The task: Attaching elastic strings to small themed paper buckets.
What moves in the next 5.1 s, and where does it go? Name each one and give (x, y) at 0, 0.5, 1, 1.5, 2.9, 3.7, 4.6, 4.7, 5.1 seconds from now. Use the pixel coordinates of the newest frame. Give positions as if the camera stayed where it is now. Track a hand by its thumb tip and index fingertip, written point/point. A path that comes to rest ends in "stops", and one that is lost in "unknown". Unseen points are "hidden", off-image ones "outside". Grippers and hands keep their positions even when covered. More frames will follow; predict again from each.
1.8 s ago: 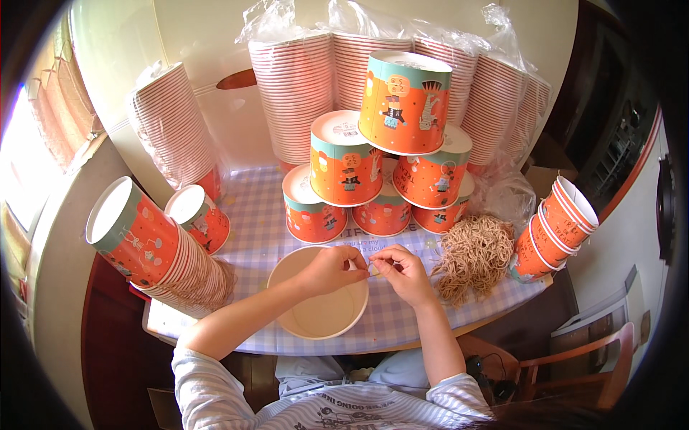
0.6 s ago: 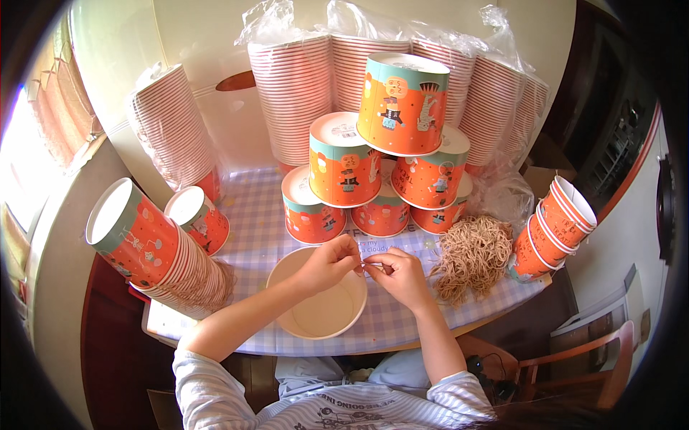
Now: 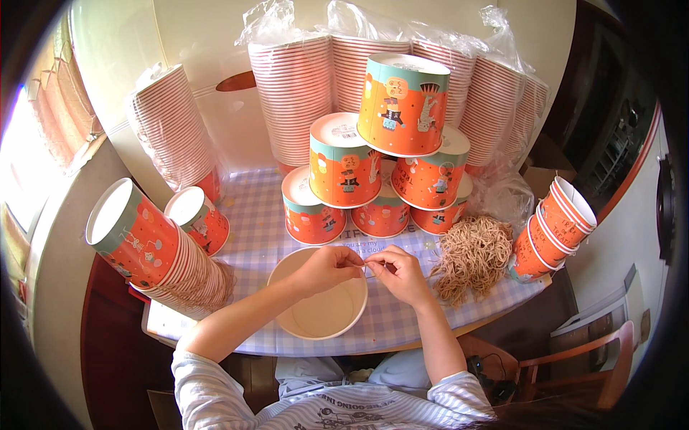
left hand: (359, 272)/(360, 264) (359, 254)/(360, 258) (367, 265)/(367, 265) (360, 257)/(361, 260) (357, 275)/(353, 270) (357, 269)/(357, 265) (355, 273)/(356, 269) (355, 273)/(357, 269) (358, 276)/(360, 278)
right hand: (371, 264)/(368, 259) (375, 264)/(377, 262) (381, 250)/(374, 248) (372, 268)/(376, 264) (362, 266)/(362, 265) (363, 267)/(364, 264) (365, 271)/(369, 265) stops

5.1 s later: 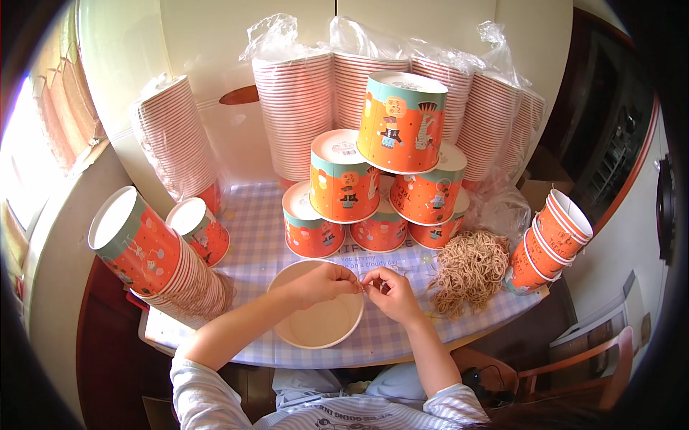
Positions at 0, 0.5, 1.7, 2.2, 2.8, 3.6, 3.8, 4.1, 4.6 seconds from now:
open orange paper bucket with white interior: (315, 306) (315, 306) (315, 306) (315, 306) (315, 306) (315, 306) (315, 306) (313, 301) (323, 293)
tan elastic string: (364, 287) (368, 287) (370, 288) (370, 293) (372, 286) (376, 288) (379, 290) (369, 314) (341, 357)
left hand: (357, 289)/(360, 292) (359, 284)/(361, 287) (365, 281)/(363, 280) (358, 293)/(358, 294) (366, 289)/(364, 287) (368, 289)/(366, 288) (371, 298)/(369, 288) (332, 343)/(333, 333) (283, 333)/(283, 320)
right hand: (366, 287)/(366, 282) (369, 293)/(371, 278) (373, 289)/(370, 289) (375, 291)/(374, 290) (373, 291)/(372, 289) (375, 297)/(377, 298) (377, 302)/(377, 303) (375, 324)/(372, 321) (330, 379)/(332, 378)

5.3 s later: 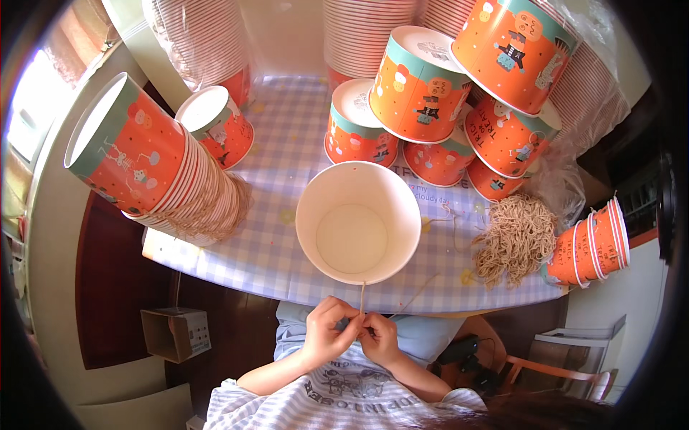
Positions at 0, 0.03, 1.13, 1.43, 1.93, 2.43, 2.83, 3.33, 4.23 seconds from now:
open orange paper bucket with white interior: (357, 224) (357, 224) (360, 222) (357, 218) (357, 213) (378, 228) (399, 240) stops
tan elastic string: (363, 309) (363, 308) (355, 323) (352, 323) (352, 334) (494, 324) (499, 281) (401, 235) (427, 289)
left hand: (359, 317)/(356, 315) (360, 316)/(357, 315) (363, 284)/(361, 284) (363, 278)/(356, 281) (298, 258)/(308, 240) (385, 293)/(411, 270) (444, 287)/(449, 267) (343, 241)/(347, 234) (319, 258)/(315, 252)
right hand: (352, 324)/(359, 327) (352, 323)/(360, 326) (348, 331)/(353, 335) (346, 335)/(352, 336) (344, 370)/(345, 363) (500, 375)/(474, 378) (559, 257)/(529, 275) (483, 185)/(452, 204) (389, 287)/(380, 278)

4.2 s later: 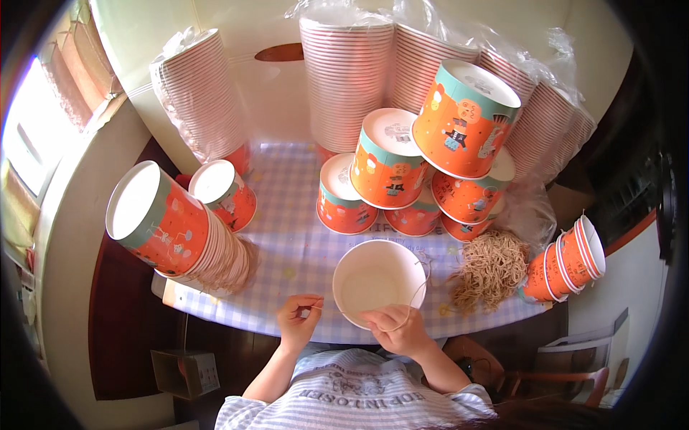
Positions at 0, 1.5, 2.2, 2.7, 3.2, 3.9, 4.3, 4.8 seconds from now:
tan elastic string: (405, 321) (386, 299) (387, 299) (379, 307) (368, 303) (351, 296) (343, 288) (341, 296)
left hand: (318, 303)/(315, 299) (346, 310)/(343, 307) (350, 308)/(347, 306) (345, 309)/(343, 306) (336, 311)/(335, 306) (345, 302)/(347, 296) (333, 295)/(340, 294) (331, 298)/(330, 295)
right hand: (374, 322)/(365, 316) (361, 300)/(354, 295) (360, 302)/(355, 296) (353, 303)/(352, 297) (349, 303)/(351, 298) (353, 294)/(353, 291) (342, 295)/(340, 285) (340, 301)/(340, 294)

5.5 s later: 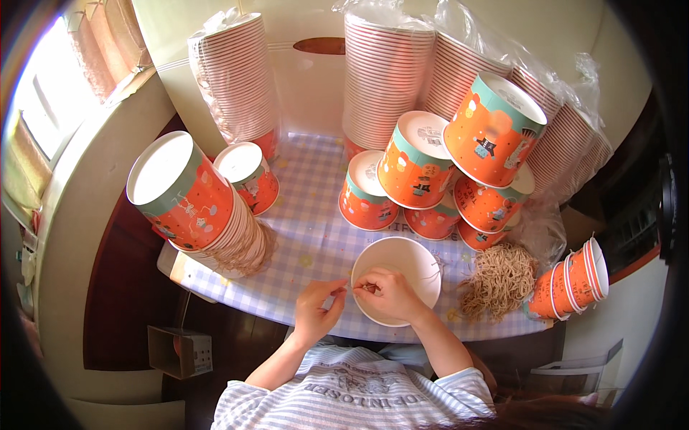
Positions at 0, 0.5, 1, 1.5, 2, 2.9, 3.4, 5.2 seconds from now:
right hand: (357, 291)/(357, 286) (360, 291)/(359, 285) (369, 295)/(362, 291) (363, 294)/(364, 290) (361, 301)/(364, 298) (355, 293)/(357, 288) stops

